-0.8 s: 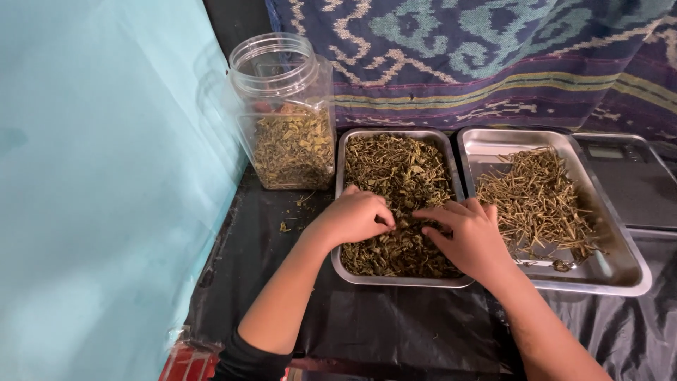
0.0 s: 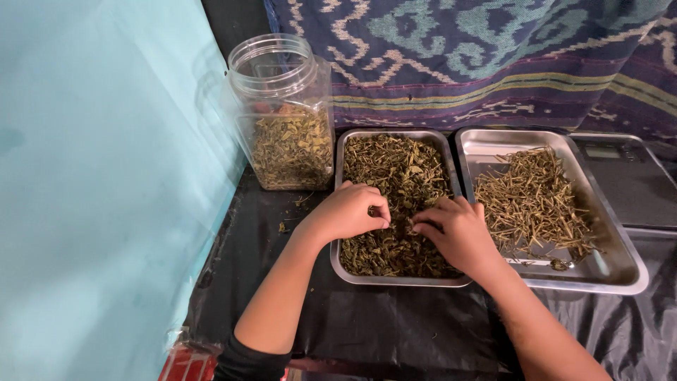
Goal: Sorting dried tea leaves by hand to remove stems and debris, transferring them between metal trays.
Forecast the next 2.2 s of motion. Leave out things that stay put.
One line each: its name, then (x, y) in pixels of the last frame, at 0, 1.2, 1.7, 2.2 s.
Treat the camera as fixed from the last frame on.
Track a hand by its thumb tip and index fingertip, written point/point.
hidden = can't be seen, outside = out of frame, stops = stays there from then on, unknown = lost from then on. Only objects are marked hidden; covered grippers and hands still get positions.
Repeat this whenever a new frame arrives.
small dried tea sprig: (409, 225) (421, 214) (429, 213) hidden
left hand: (386, 223)/(380, 228) (398, 227)/(394, 229) (385, 213)/(380, 219) (383, 218)/(382, 232)
right hand: (414, 229)/(420, 221) (432, 214)/(434, 213) (435, 210)/(441, 208) (416, 235)/(418, 233)

